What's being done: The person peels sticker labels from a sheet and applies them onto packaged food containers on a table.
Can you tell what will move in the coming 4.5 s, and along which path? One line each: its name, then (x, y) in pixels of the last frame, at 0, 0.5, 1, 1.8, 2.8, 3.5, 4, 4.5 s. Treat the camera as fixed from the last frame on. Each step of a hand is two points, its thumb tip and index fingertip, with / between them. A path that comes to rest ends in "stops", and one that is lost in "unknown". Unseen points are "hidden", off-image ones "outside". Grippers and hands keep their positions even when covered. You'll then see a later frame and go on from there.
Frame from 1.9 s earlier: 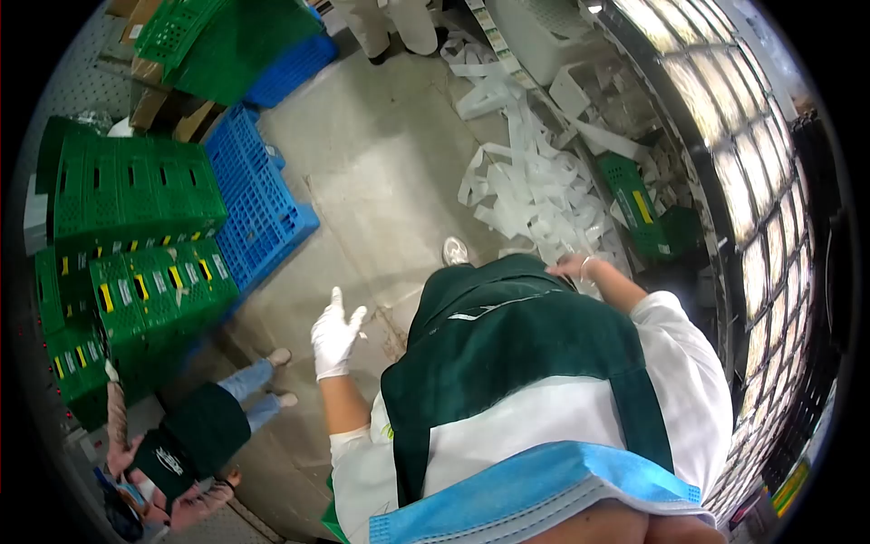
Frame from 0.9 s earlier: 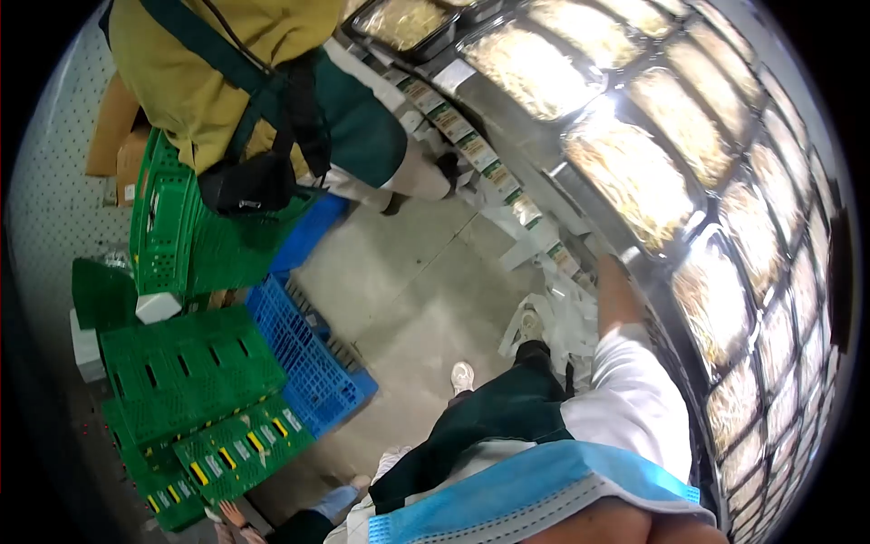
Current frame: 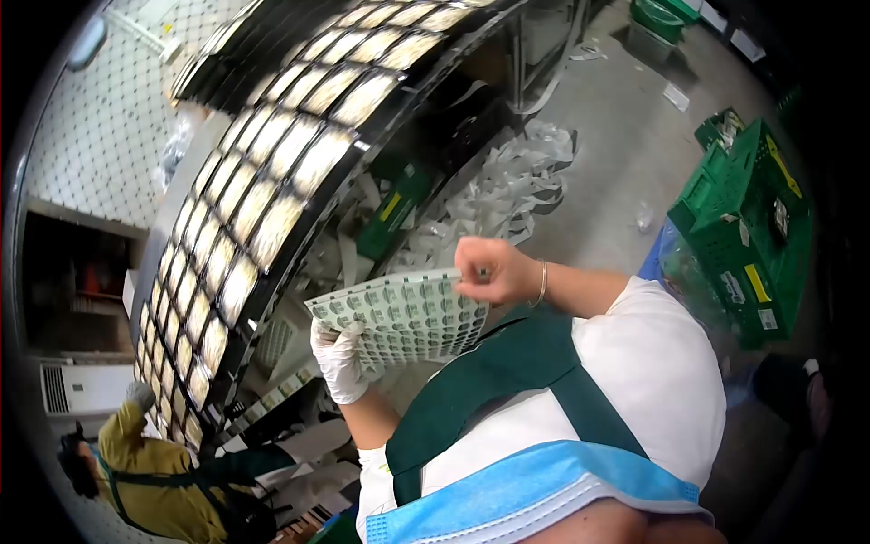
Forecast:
sheet of green sticker labels: (405, 317) (650, 91) (668, 60) (656, 4) outside outside outside outside
left hand: (362, 321)/(344, 303) (605, 62)/(581, 35) (637, 47)/(636, 38) outside outside outside outside outside
right hand: (464, 289)/(480, 279) (675, 80)/(679, 75) (692, 61)/(690, 53) (675, 9)/(676, 12) outside outside outside outside

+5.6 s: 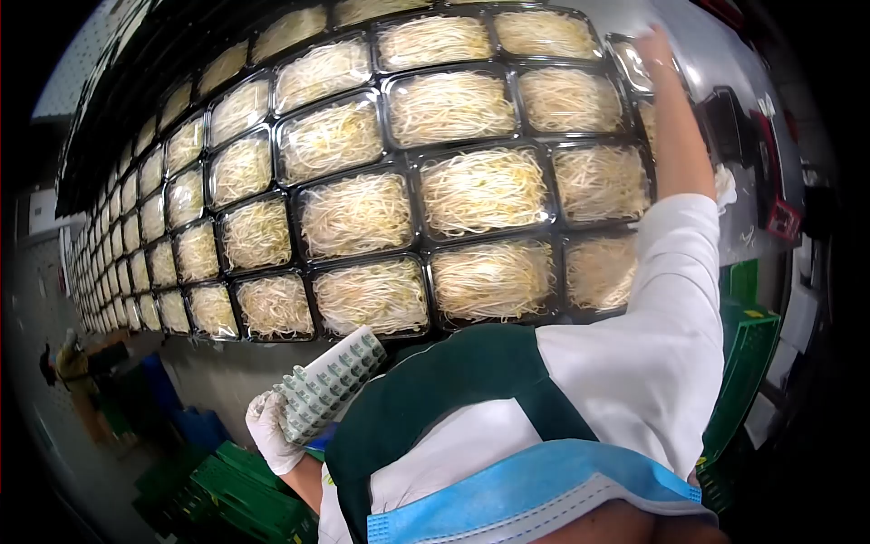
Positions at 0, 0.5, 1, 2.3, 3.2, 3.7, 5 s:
sheet of green sticker labels: (328, 384) (307, 397) (281, 393) (298, 376) (292, 376) (295, 382) (287, 395)
left hand: (276, 399)/(269, 398) (260, 415)/(258, 415) (228, 404)/(225, 400) (239, 350)/(252, 347) (226, 362)/(238, 360) (235, 372)/(246, 370) (229, 387)/(240, 384)
right hand: (617, 33)/(635, 21) outside (533, 29)/(530, 4) (401, 231)/(421, 209) (602, 180)/(608, 169) (598, 173)/(607, 164) (624, 299)/(655, 284)

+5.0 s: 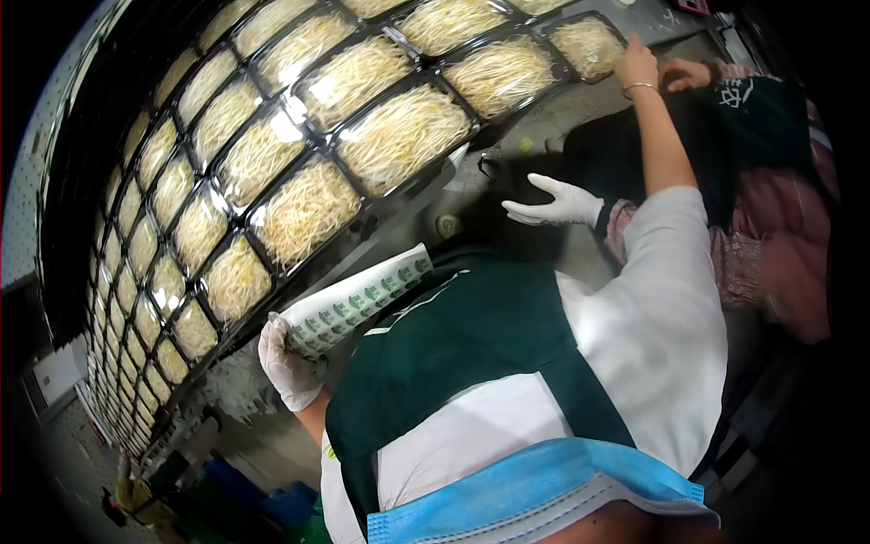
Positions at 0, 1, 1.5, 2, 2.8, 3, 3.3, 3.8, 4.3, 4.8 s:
sheet of green sticker labels: (353, 299) (328, 343) (353, 344) (314, 282) (301, 338) (302, 342) (296, 354) (287, 338) (276, 341) (276, 333)
left hand: (274, 323)/(287, 316) (289, 341)/(280, 314) (319, 352)/(321, 345) (256, 317)/(262, 312) (265, 369)/(252, 356) (263, 378)/(246, 350) (255, 376)/(246, 371) (248, 366)/(240, 354) (240, 366)/(229, 356) (237, 356)/(227, 339)
right hand: (606, 50)/(616, 27) (304, 266)/(292, 239) (322, 137)/(337, 125) (447, 26)/(463, 10) (326, 282)/(304, 245) (328, 285)/(314, 257) (320, 299)/(333, 294) (307, 274)/(279, 249) (294, 280)/(296, 268) (279, 292)/(242, 280)

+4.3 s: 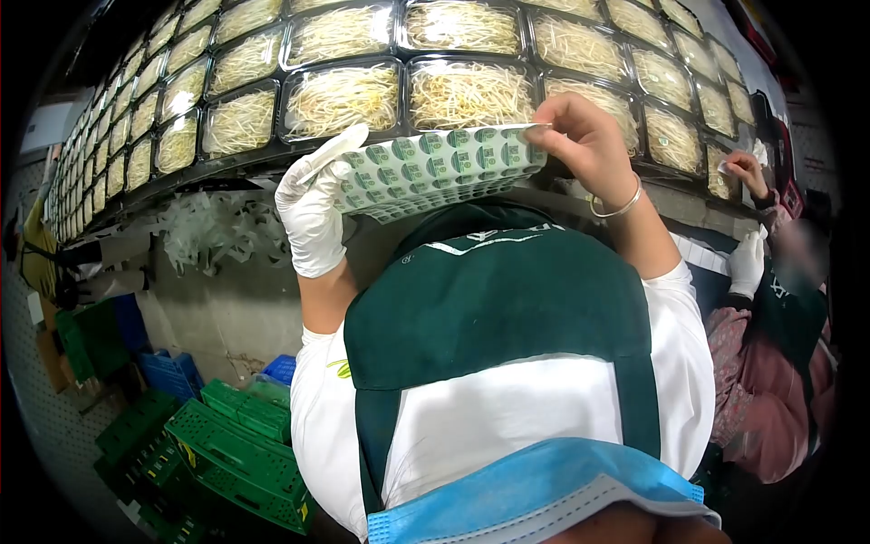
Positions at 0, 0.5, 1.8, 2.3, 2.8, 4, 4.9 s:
sheet of green sticker labels: (438, 169) (438, 162) (444, 121) (417, 127) (382, 144) (288, 120) (370, 87)
left hand: (344, 166)/(338, 146) (357, 152)/(357, 127) (362, 113)/(362, 105) (339, 131)/(338, 125) (303, 159)/(304, 153) (255, 103)/(260, 93) (278, 86)/(283, 78)
right hand: (529, 134)/(535, 127) (494, 129)/(479, 86) outside outside outside (279, 80)/(272, 70) outside

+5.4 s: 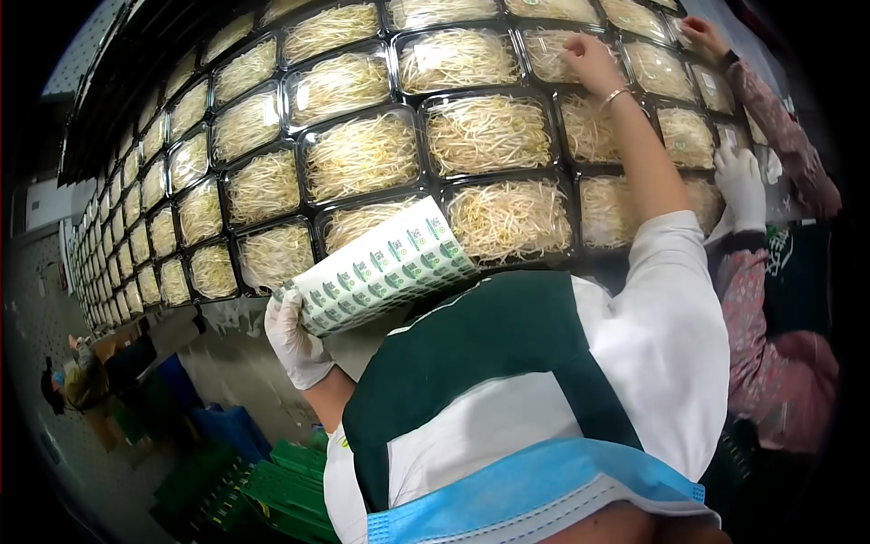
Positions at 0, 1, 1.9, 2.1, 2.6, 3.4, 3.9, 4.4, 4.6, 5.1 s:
sheet of green sticker labels: (381, 268) (356, 310) (381, 339) (393, 359) (370, 347) (334, 301) (308, 347) (284, 368) (278, 371) (285, 319)
left hand: (289, 295)/(292, 285) (277, 323)/(282, 308) (366, 321)/(370, 308) (367, 353)/(372, 342) (335, 345)/(341, 332) (278, 311)/(271, 290) (270, 351)/(257, 336) (247, 365)/(248, 359) (246, 362)/(244, 356) (242, 310)/(243, 305)
right hand: (562, 47)/(565, 41) (636, 168)/(654, 141) (359, 325)/(355, 316) (367, 334)/(372, 330) (465, 216)/(473, 195) (406, 243)/(401, 215) (335, 316)/(336, 296) (297, 340)/(282, 313) (285, 345)/(263, 345) (287, 286)/(284, 272)

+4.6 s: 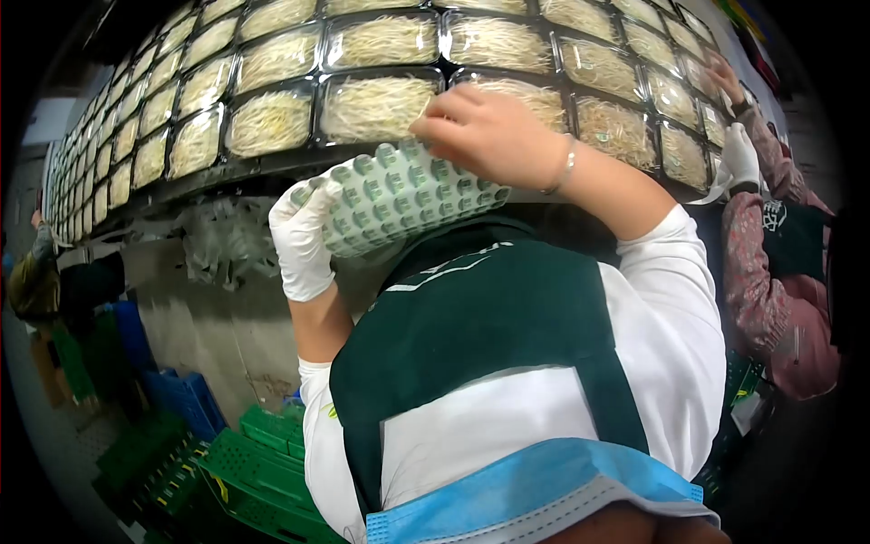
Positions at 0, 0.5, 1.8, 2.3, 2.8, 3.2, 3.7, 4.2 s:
sheet of green sticker labels: (401, 197) (440, 125) (395, 141) (361, 158) (347, 164) (322, 151) (270, 149) (319, 112)
left hand: (333, 187)/(330, 179) (363, 108)/(365, 105) (299, 148)/(299, 147) (275, 177)/(278, 173) (266, 194)/(273, 193) (255, 178)/(263, 169) (240, 143)/(246, 131) (266, 102)/(272, 93)
right hand: (443, 147)/(423, 127) (466, 83)/(465, 71) outside outside outside outside (258, 122)/(247, 103) (318, 51)/(310, 48)

